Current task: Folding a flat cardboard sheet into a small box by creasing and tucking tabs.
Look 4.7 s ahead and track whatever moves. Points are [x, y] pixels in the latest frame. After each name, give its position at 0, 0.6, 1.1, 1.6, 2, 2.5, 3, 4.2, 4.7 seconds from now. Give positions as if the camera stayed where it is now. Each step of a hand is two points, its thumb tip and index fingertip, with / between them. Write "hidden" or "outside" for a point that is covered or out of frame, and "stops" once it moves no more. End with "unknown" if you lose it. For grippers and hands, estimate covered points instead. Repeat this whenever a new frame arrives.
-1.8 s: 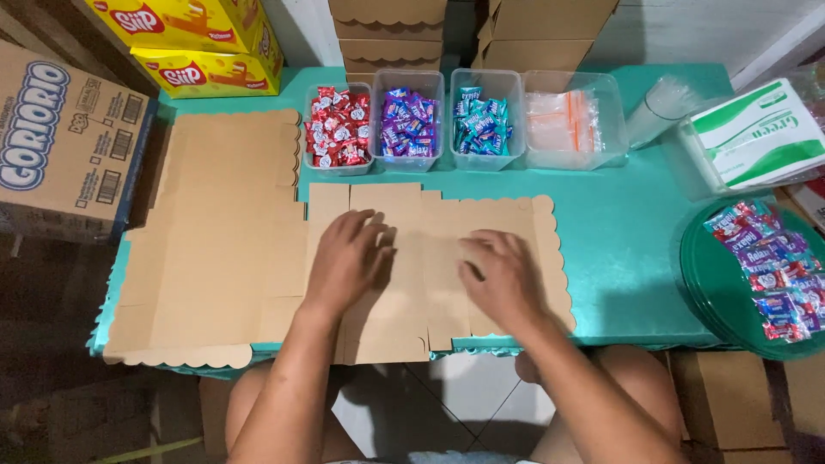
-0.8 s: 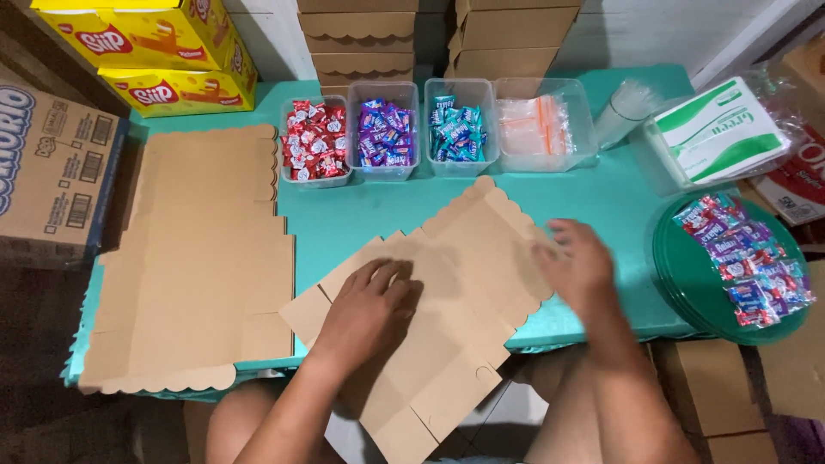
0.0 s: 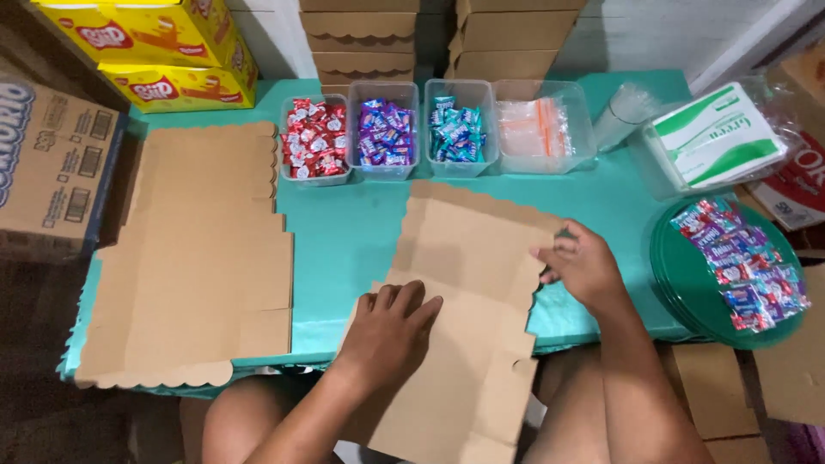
brown scalloped cardboard box blank: [454, 313] [461, 292] [458, 278] [466, 281] [469, 283] [463, 284] [463, 285] [470, 279] [471, 279]
left hand: [424, 323]/[434, 296] [428, 343]/[429, 303] [344, 277]/[333, 267] [336, 273]/[335, 268] [321, 264]/[317, 246] [343, 256]/[351, 244] [380, 272]/[369, 252] [374, 261]/[374, 261] [377, 263]/[376, 263]
right hand: [539, 255]/[550, 240] [434, 185]/[429, 165] [407, 232]/[403, 202] [399, 265]/[404, 239] [404, 266]/[403, 246] [386, 265]/[383, 247] [395, 255]/[391, 251] [402, 255]/[400, 249] [401, 263]/[402, 257]

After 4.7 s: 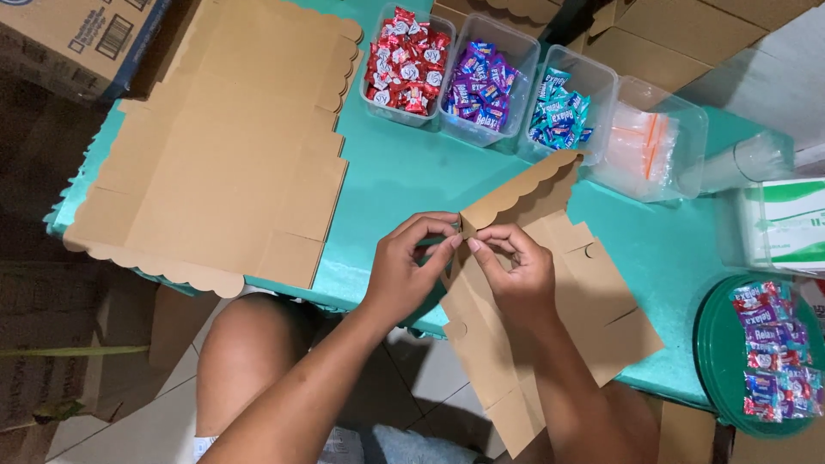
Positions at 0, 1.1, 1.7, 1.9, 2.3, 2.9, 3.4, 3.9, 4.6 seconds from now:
brown scalloped cardboard box blank: [554, 294] [552, 282] [554, 280] [554, 280] [556, 280] stops
left hand: [455, 239]/[452, 238] [454, 245]/[450, 242] [456, 246]/[453, 245] [456, 247]/[454, 243] [459, 248]/[454, 246] [462, 256]/[459, 251] [466, 252]/[454, 248] [465, 251]/[460, 249] [454, 243]/[456, 236]

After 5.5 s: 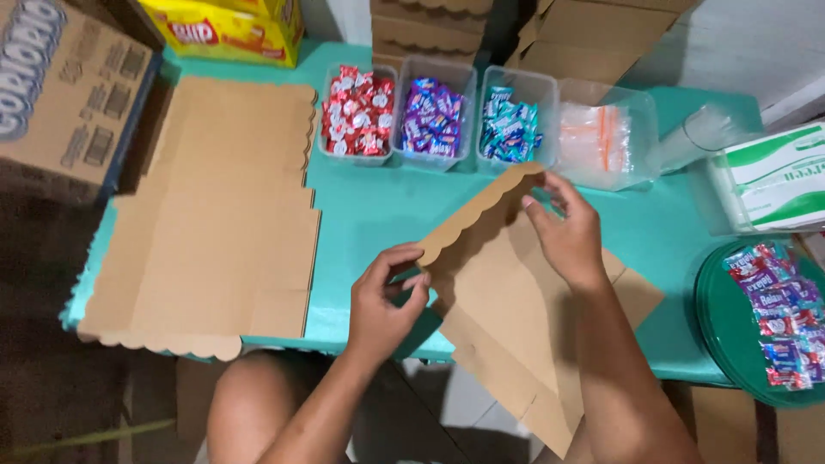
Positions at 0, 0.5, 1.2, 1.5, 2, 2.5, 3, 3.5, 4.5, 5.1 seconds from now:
brown scalloped cardboard box blank: [522, 294] [575, 323] [565, 336] [560, 338] [548, 340] [557, 333] [555, 321] [551, 322] [551, 329] [547, 334]
left hand: [428, 278]/[422, 253] [421, 273]/[426, 256] [421, 268]/[439, 269] [422, 264]/[429, 251] [419, 268]/[426, 265] [425, 283]/[436, 279] [435, 287]/[441, 281] [433, 288]/[441, 283] [423, 286]/[430, 280] [412, 276]/[423, 271]
right hand: [526, 202]/[540, 176] [550, 225]/[537, 199] [483, 277]/[465, 249] [477, 287]/[457, 263] [497, 281]/[473, 259] [461, 273]/[455, 259] [454, 280]/[451, 268] [448, 287]/[444, 267] [447, 295]/[446, 268] [437, 294]/[438, 268]

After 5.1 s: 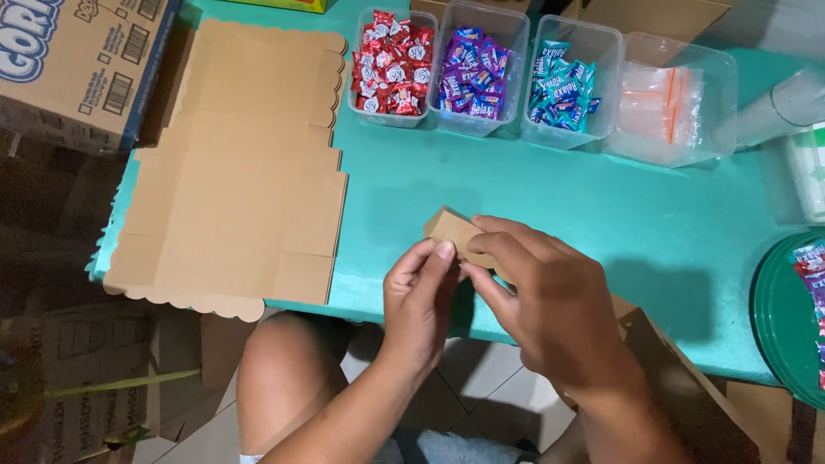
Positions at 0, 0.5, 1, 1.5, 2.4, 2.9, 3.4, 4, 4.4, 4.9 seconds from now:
brown scalloped cardboard box blank: [593, 329] [597, 328] [542, 252] [512, 251] [502, 211] [512, 205] [491, 203] [495, 191] [508, 198] [517, 206]
left hand: [443, 253]/[455, 248] [444, 249]/[456, 255] [420, 230]/[403, 218] [446, 204]/[417, 193] [433, 192]/[406, 166] [442, 231]/[445, 185] [405, 244]/[421, 184] [412, 256]/[399, 188] [424, 255]/[433, 250] [433, 247]/[433, 251]
right hand: [472, 275]/[476, 247] [489, 285]/[480, 244] [632, 209]/[675, 168] [585, 190]/[610, 156] [595, 193]/[592, 168] [594, 182]/[595, 164] [435, 176]/[439, 178] [470, 224]/[468, 217] [492, 229]/[492, 226] [481, 230]/[502, 218]

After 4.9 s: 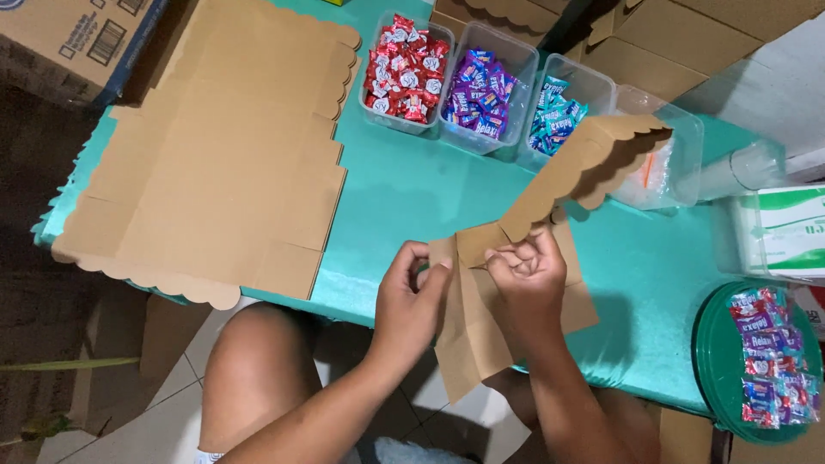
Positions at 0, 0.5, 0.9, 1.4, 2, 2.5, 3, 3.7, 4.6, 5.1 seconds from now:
brown scalloped cardboard box blank: [531, 232] [522, 227] [524, 229] [521, 231] [521, 233] [517, 231] [502, 224] [498, 222] [491, 219] [487, 224]
left hand: [446, 261]/[445, 266] [436, 256]/[439, 265] [448, 259]/[455, 260] [452, 259]/[452, 263] [452, 260]/[449, 264] [449, 262]/[448, 264] [443, 258]/[442, 261] [440, 252]/[442, 258] [421, 252]/[433, 255] [443, 258]/[419, 253]
right hand: [488, 250]/[512, 241] [503, 249]/[496, 237] [502, 251]/[505, 248] [475, 267]/[477, 264] [474, 271]/[476, 271] [479, 259]/[474, 246] [455, 260]/[455, 255] [447, 253]/[441, 255] [450, 267]/[437, 266] [510, 237]/[512, 214]

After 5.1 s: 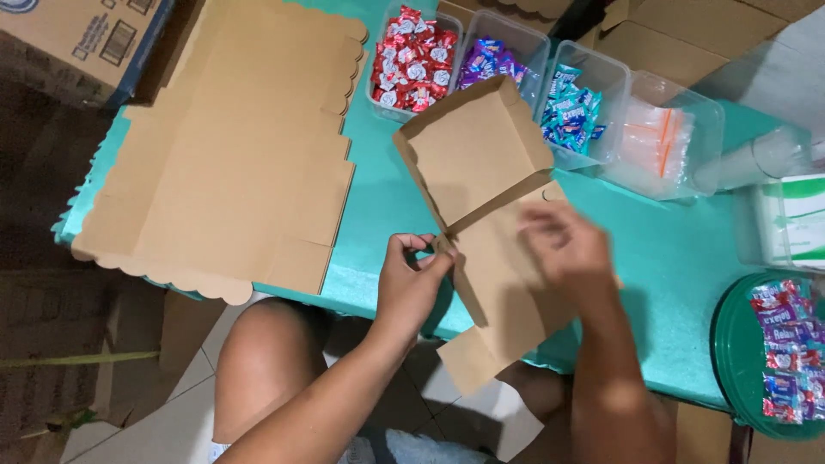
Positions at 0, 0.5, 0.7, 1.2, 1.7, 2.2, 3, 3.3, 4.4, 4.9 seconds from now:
brown scalloped cardboard box blank: [496, 219] [516, 227] [536, 233] [562, 261] [540, 275] [555, 278] [539, 269] [533, 268] stops
left hand: [452, 253]/[428, 248] [459, 260]/[436, 245] [453, 264]/[453, 252] [504, 297]/[509, 309] [488, 260]/[501, 271] [494, 265]/[496, 268] [498, 291]/[500, 298] [507, 298]/[502, 304] [507, 297]/[507, 302] [503, 301]/[500, 307]
right hand: [520, 232]/[523, 208] [596, 227]/[606, 215] [649, 236]/[655, 214] [636, 325]/[635, 285] [601, 352]/[570, 314] [662, 312]/[642, 283] [588, 310]/[595, 287] [571, 301]/[579, 274] [540, 297]/[545, 288] [544, 331]/[535, 293]

